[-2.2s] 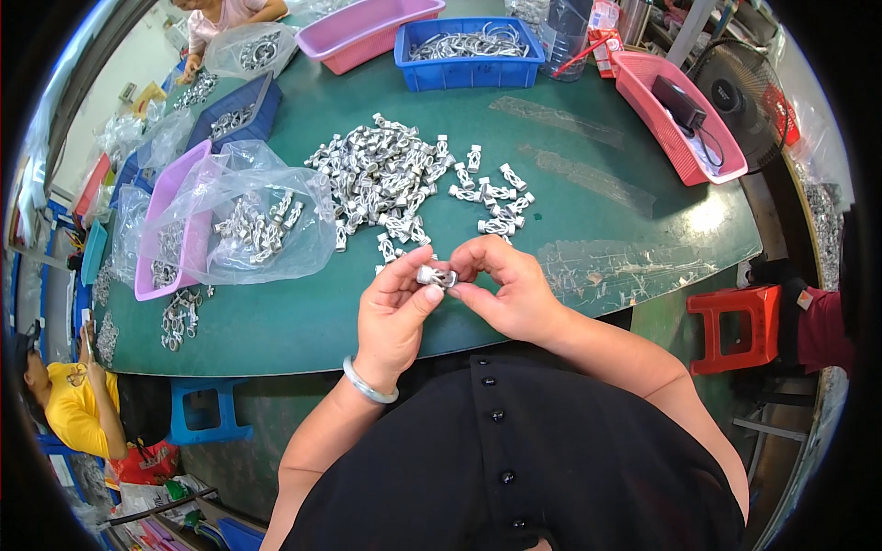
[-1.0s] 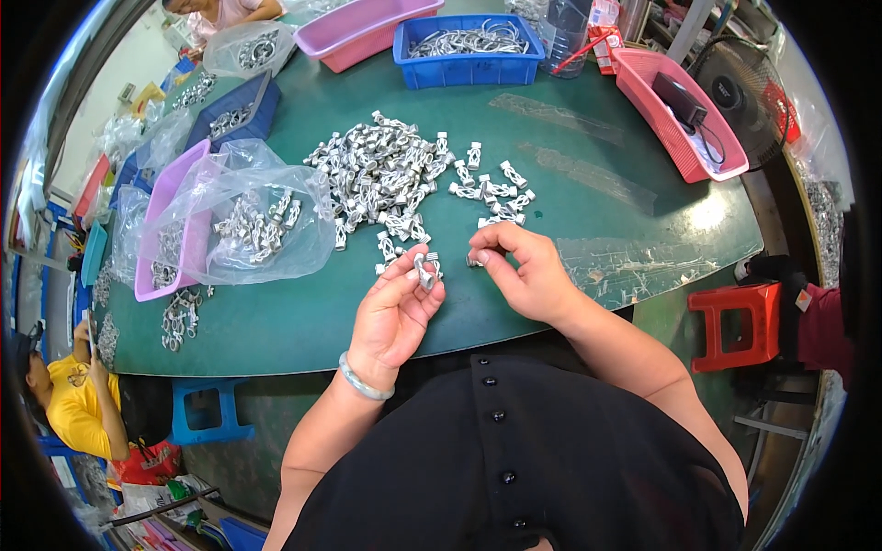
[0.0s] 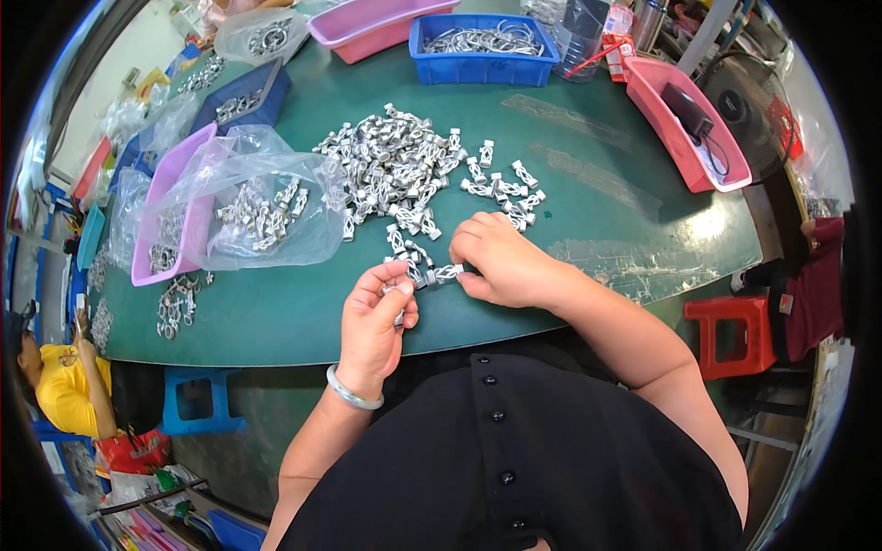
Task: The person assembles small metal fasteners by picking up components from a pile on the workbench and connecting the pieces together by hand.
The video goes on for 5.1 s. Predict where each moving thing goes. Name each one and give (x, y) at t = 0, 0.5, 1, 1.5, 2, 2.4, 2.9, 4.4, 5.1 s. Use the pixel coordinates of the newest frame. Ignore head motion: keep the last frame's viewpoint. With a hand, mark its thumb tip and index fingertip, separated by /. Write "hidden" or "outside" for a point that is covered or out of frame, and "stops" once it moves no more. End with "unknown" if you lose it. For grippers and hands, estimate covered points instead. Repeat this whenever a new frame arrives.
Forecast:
silver metal fastener: (395, 306) (416, 297) (417, 304) (418, 303) (434, 318) (438, 305) (433, 304) hidden hidden
left hand: (406, 282)/(406, 266) (435, 288)/(438, 261) (451, 298)/(450, 269) (429, 284)/(430, 256) (435, 285)/(442, 252) (431, 287)/(420, 237) (423, 288)/(413, 236) (453, 283)/(464, 263) (466, 298)/(467, 266)
right hand: (467, 277)/(464, 265) (464, 291)/(469, 277) (465, 290)/(462, 273) (464, 293)/(459, 270) (460, 301)/(453, 276) (461, 300)/(463, 273) (469, 292)/(472, 268) (487, 288)/(485, 275) (486, 283)/(484, 267)

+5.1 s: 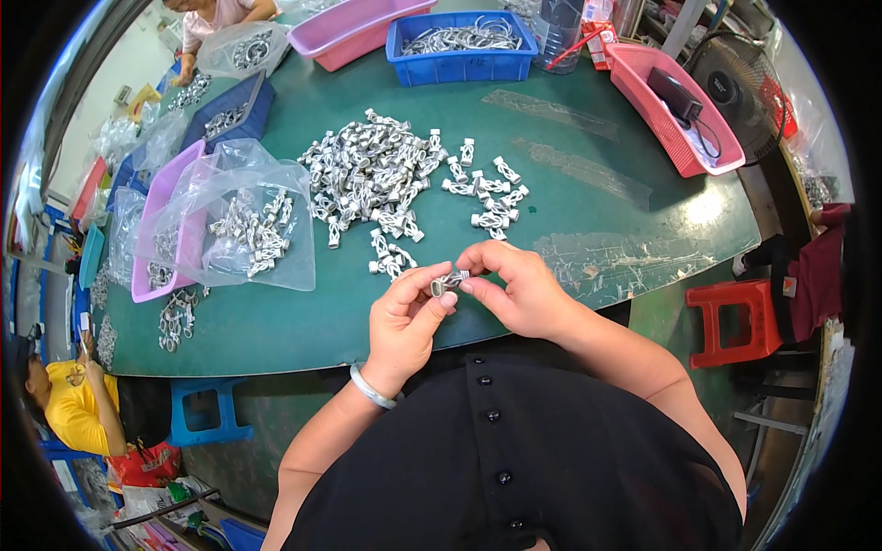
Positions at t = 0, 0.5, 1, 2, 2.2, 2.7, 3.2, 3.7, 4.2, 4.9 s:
silver metal fastener: (449, 282) (450, 283) (443, 278) (451, 286) (449, 281) (434, 276) (420, 284) (423, 311) (433, 311) (421, 303)
silver metal fastener: hidden hidden hidden hidden hidden hidden hidden (499, 217) (454, 264) (455, 281)
left hand: (451, 299)/(450, 266) (454, 296)/(453, 269) (452, 290)/(450, 282) (457, 295)/(450, 287) (444, 284)/(449, 268) (427, 278)/(439, 259) (414, 272)/(428, 262) (428, 281)/(437, 274) (436, 270)/(447, 265) (454, 290)/(456, 267)
right hand: (470, 283)/(466, 267) (467, 286)/(462, 274) (463, 293)/(451, 286) (465, 281)/(459, 282) (478, 266)/(470, 264) (473, 282)/(463, 275) (512, 237)/(503, 228) (509, 226)/(505, 221) (476, 268)/(471, 267) (471, 288)/(465, 279)

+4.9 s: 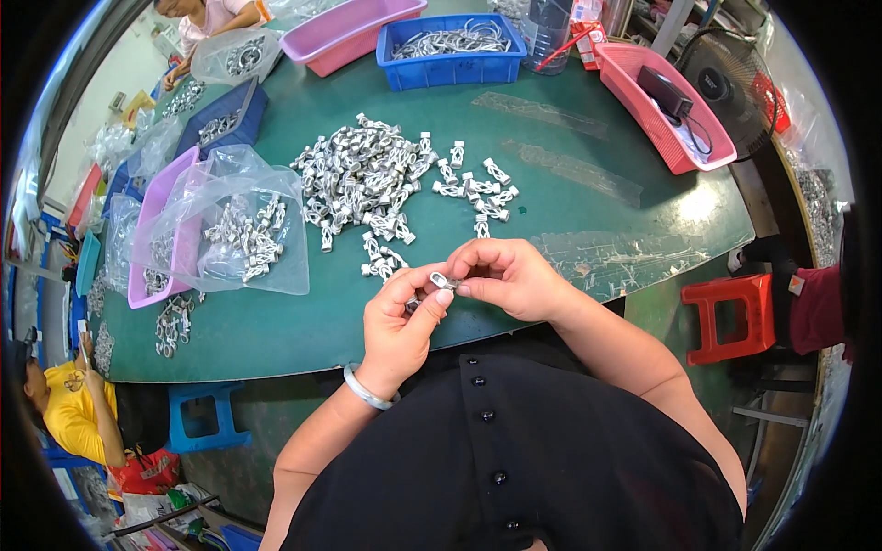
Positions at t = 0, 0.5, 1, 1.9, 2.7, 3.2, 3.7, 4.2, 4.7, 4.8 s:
silver metal fastener: (412, 304) (410, 308) (408, 307) (429, 318) (410, 307) (415, 316) stops
silver metal fastener: (445, 282) (443, 282) (443, 281) (433, 280) (398, 287) (398, 293) (420, 309) (409, 306) (419, 310) (420, 309)
silver metal fastener: (481, 227) (481, 227) (481, 227) (481, 227) (481, 227) (464, 246) (455, 286) (446, 281) (437, 276) (437, 276)
left hand: (445, 291)/(446, 268) (448, 298)/(442, 268) (444, 296)/(435, 270) (420, 285)/(434, 268) (392, 287)/(405, 271) (415, 283)/(420, 270) (455, 301)/(453, 272) (444, 294)/(445, 272) (423, 277)/(433, 286) (424, 277)/(434, 287)
right hand: (462, 289)/(456, 280) (462, 285)/(458, 268) (464, 286)/(460, 262) (458, 292)/(449, 245) (498, 243)/(503, 233) (480, 263)/(485, 254) (465, 285)/(457, 274) (463, 290)/(461, 280) (460, 297)/(453, 274) (460, 298)/(452, 275)

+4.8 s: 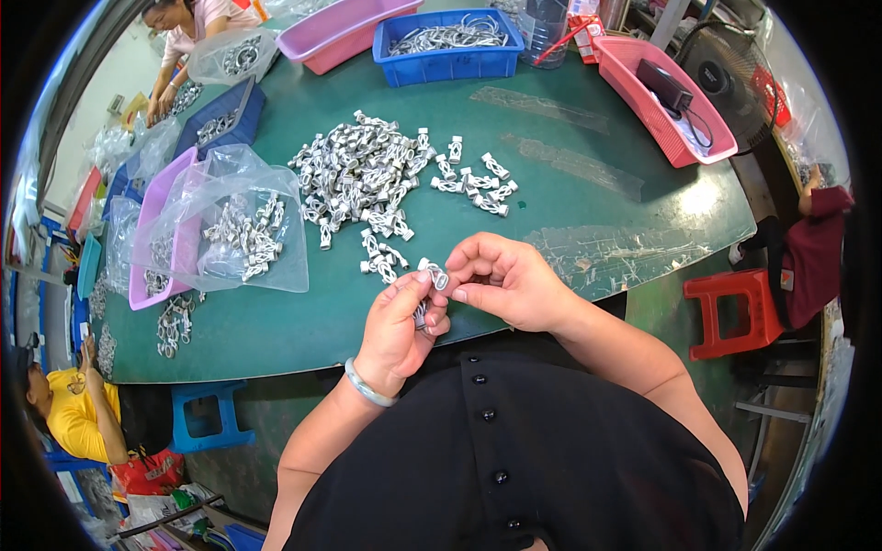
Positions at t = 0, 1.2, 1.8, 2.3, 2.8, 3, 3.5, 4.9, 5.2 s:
silver metal fastener: (420, 317) (347, 303) hidden hidden hidden hidden hidden hidden hidden
silver metal fastener: (419, 306) (343, 291) hidden hidden hidden hidden hidden hidden hidden
silver metal fastener: (433, 273) (348, 277) hidden hidden hidden hidden hidden hidden hidden
silver metal fastener: (446, 185) (446, 185) (447, 186) (431, 201) (419, 267) (433, 275) (424, 272) stops
left hand: (423, 273)/(434, 283) (317, 257)/(337, 263) (207, 233)/(207, 218) (368, 263)/(377, 246) (433, 274)/(427, 248) (442, 287)/(432, 248) (429, 285)/(402, 234) (423, 288)/(395, 229) (428, 293)/(399, 232)
right hand: (459, 294)/(451, 271) (473, 275)/(474, 260) (466, 196)/(464, 184) (460, 202)/(457, 200) (453, 271)/(444, 264) (453, 274)/(442, 261) (455, 282)/(447, 253) (451, 286)/(451, 269) (452, 287)/(455, 272)

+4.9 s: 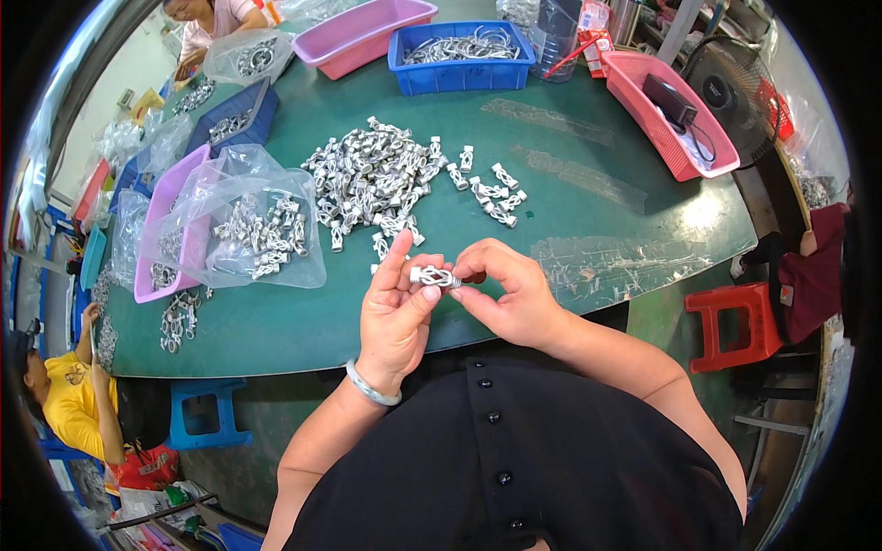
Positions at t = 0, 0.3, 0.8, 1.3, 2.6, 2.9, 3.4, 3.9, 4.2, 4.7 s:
silver metal fastener: (434, 277) (436, 280) (246, 248) hidden hidden hidden hidden hidden hidden hidden
silver metal fastener: (500, 215) (500, 215) (500, 215) (468, 244) (447, 292) (454, 295) (452, 292) (445, 285) (450, 291) (454, 293)
left hand: (434, 291)/(407, 234) (438, 296)/(412, 237) (262, 248)/(238, 221) (407, 286)/(401, 254) (445, 302)/(449, 277) (451, 300)/(451, 281) (452, 296)/(450, 282) (447, 291)/(444, 284) stops
right hand: (460, 290)/(462, 274) (462, 292)/(465, 277) (504, 238)/(508, 219) (485, 254)/(489, 244) (470, 292)/(469, 283) (460, 298)/(461, 285) (456, 307)/(457, 291) (468, 289)/(462, 282) stops

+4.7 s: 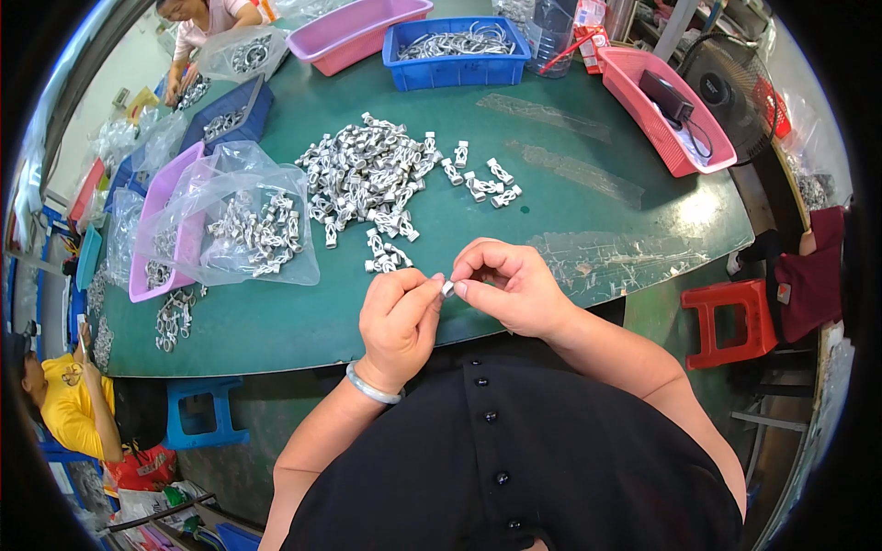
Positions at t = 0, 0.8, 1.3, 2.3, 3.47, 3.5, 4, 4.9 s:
silver metal fastener: (448, 288) (445, 288) (443, 287) (439, 295) (443, 285) (443, 287) (448, 283) (449, 262)
left hand: (439, 292)/(439, 281) (445, 286)/(450, 282) (436, 281)/(449, 278) (435, 283)/(446, 292) (439, 272)/(452, 276) (440, 273)/(452, 276) (445, 270)/(454, 274) (426, 278)/(426, 267)
right hand: (461, 285)/(460, 283) (465, 277)/(460, 275) (458, 282)/(445, 265) (456, 296)/(446, 285) (456, 277)/(446, 267) (457, 271)/(445, 264) (457, 261)/(446, 265) (467, 258)/(463, 249)

